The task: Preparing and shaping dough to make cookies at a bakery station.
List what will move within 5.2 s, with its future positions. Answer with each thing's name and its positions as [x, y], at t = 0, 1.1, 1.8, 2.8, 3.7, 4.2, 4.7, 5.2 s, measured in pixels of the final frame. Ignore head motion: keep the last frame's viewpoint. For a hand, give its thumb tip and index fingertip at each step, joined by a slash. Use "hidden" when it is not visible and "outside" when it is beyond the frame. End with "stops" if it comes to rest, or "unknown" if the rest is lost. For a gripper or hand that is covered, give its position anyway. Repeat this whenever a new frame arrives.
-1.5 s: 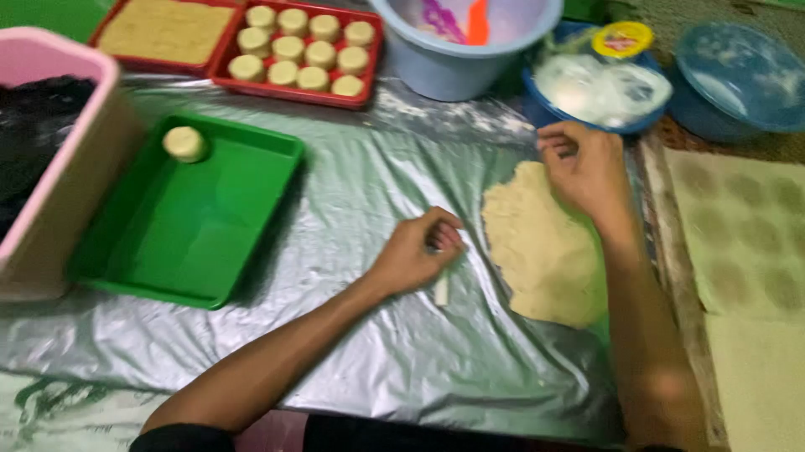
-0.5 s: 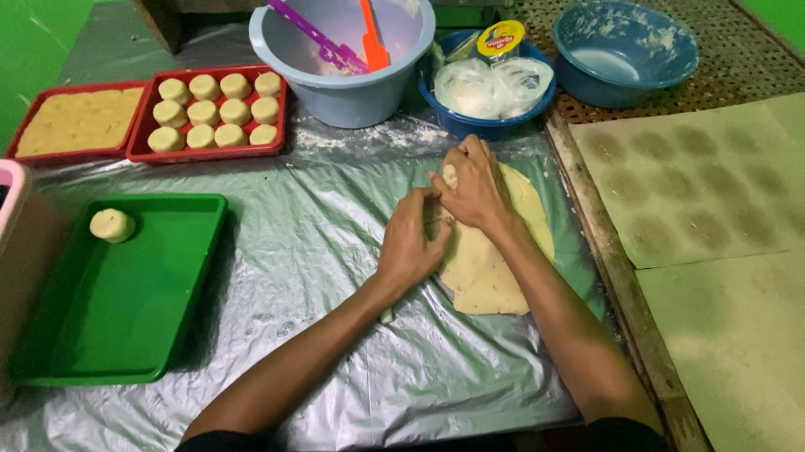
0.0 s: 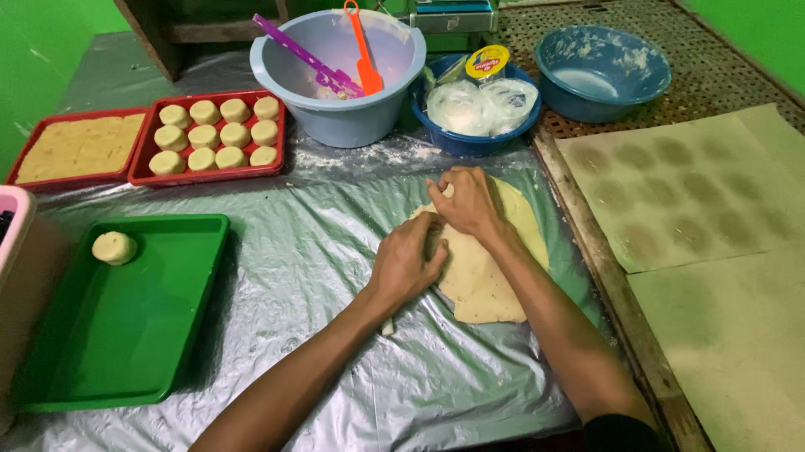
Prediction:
small lump of pale dough: hidden [473, 189] [445, 179] [388, 222] [396, 238] stops
left hand: [442, 245]/[439, 226] [441, 247]/[438, 240] [399, 204]/[411, 199] [412, 196]/[406, 235] [418, 229]/[418, 258] [416, 227]/[420, 255] [417, 229]/[419, 256] [394, 207]/[425, 212]
right hand: [431, 185]/[450, 200] [474, 148]/[475, 169] [468, 146]/[454, 163] [424, 207]/[418, 192] [430, 221]/[423, 212] [429, 206]/[425, 192] [443, 180]/[438, 173] [415, 216]/[409, 200]

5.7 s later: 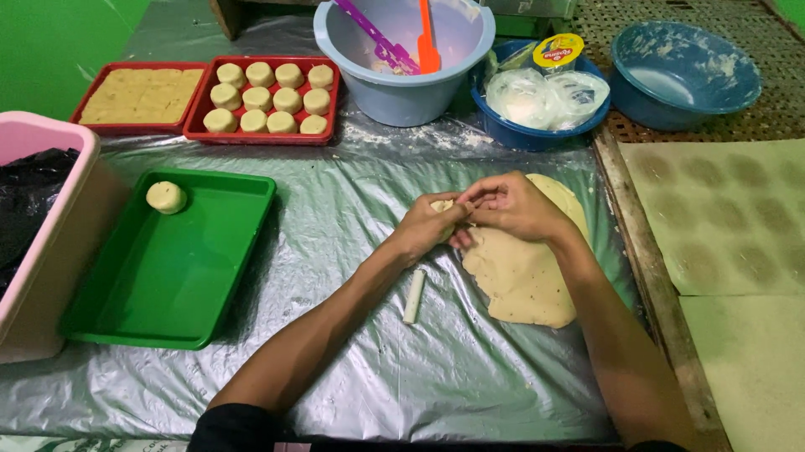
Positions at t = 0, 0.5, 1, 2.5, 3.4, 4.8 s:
small lump of pale dough: [443, 210] [431, 203] [434, 212] [444, 213] [482, 204] [437, 212]
left hand: [472, 206]/[477, 203] [448, 199]/[464, 192] [449, 176]/[441, 221] [435, 164]/[458, 194] [423, 170]/[471, 185] [454, 178]/[442, 215]
right hand: [468, 220]/[462, 202] [493, 205]/[488, 188] [497, 217]/[495, 185] [444, 182]/[445, 170] [451, 180]/[462, 215] [450, 189]/[439, 169]

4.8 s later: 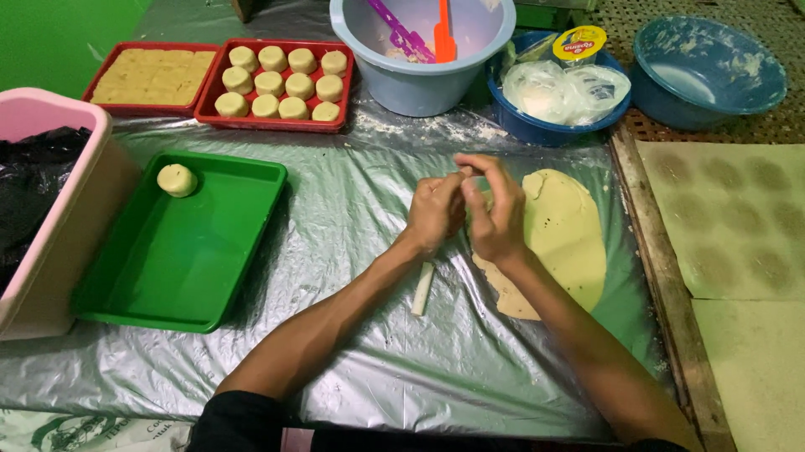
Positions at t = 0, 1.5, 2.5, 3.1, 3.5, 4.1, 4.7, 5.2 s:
small lump of pale dough: [450, 203] [453, 198] [420, 192] [456, 201] [416, 193] [400, 203] [407, 208] [451, 216]
left hand: [468, 169]/[455, 207] [495, 188]/[493, 185] [386, 161]/[432, 170] [403, 170]/[448, 176] [434, 184]/[431, 172] [433, 189]/[426, 202] [404, 168]/[421, 204] [400, 176]/[453, 218]
right hand: [466, 179]/[455, 158] [455, 195]/[468, 137] [402, 200]/[405, 158] [456, 165]/[441, 198] [418, 212]/[405, 165] [419, 207]/[415, 156] [411, 212]/[409, 178] [420, 193]/[425, 211]

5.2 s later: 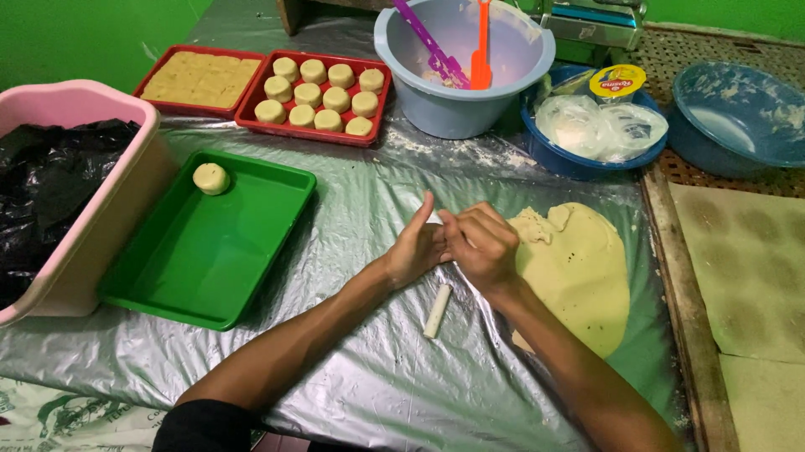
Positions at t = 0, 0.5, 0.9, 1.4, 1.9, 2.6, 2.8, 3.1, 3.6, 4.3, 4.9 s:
small lump of pale dough: [473, 239] [441, 224] [429, 223] [428, 228] [455, 225] [476, 229] [445, 223] [426, 223] [425, 232] [442, 252] [444, 255]
left hand: [425, 195]/[474, 240] [430, 192]/[464, 205] [452, 211]/[458, 198] [455, 220]/[448, 237] [410, 186]/[452, 188] [439, 203]/[459, 203] [439, 197]/[459, 196] [459, 218]/[456, 202] [458, 227]/[451, 235] [464, 222]/[455, 256] [468, 237]/[459, 260]
right hand: [444, 213]/[447, 231] [442, 236]/[432, 208] [423, 238]/[450, 178] [435, 246]/[431, 191] [436, 215]/[447, 180] [458, 202]/[448, 228] [436, 243]/[436, 194] [429, 241]/[439, 182] [433, 237]/[441, 181] [475, 179]/[471, 169] [535, 227]/[527, 214]

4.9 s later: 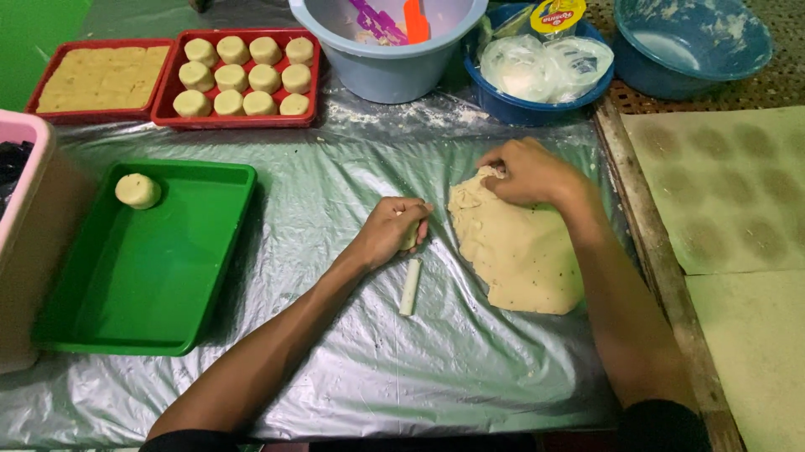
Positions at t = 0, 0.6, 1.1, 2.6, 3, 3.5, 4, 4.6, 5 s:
small lump of pale dough: [407, 231] [412, 231] [410, 233] [412, 230] [396, 222] [405, 226] [413, 224] [396, 220] [441, 213]
left hand: [428, 209]/[424, 234] [433, 210]/[428, 234] [432, 211]/[429, 234] [413, 200]/[424, 208] [391, 172]/[404, 222] [410, 209]/[409, 189] [413, 203]/[419, 192] [344, 163]/[415, 167] [362, 171]/[420, 170]
right hand: [493, 188]/[484, 177] [496, 175]/[492, 180] [501, 166]/[494, 166] [430, 227]/[420, 204] [500, 205]/[489, 190] [503, 199]/[505, 200] [505, 203]/[503, 194] [375, 227]/[373, 193] [404, 186]/[422, 225]

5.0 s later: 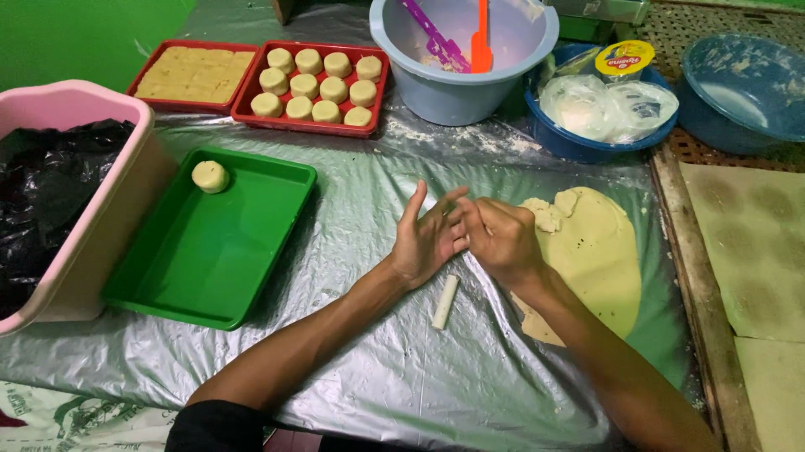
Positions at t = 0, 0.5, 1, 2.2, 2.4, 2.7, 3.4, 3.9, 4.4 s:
small lump of pale dough: [491, 232] [432, 232] [427, 208] [441, 221] stops
left hand: [416, 181]/[470, 187] [420, 178]/[461, 175] [459, 201]/[455, 211] [452, 213]/[441, 234] [455, 211]/[441, 241] [465, 219]/[442, 241] [459, 217]/[443, 234] [464, 222]/[446, 232] [453, 211]/[450, 236]
right hand: [459, 201]/[469, 241] [432, 265]/[422, 210] [465, 249]/[454, 164] [450, 215]/[448, 210] [451, 212]/[448, 208] [454, 211]/[452, 204] [455, 218]/[452, 210] [465, 210]/[463, 201] [474, 193]/[476, 185]

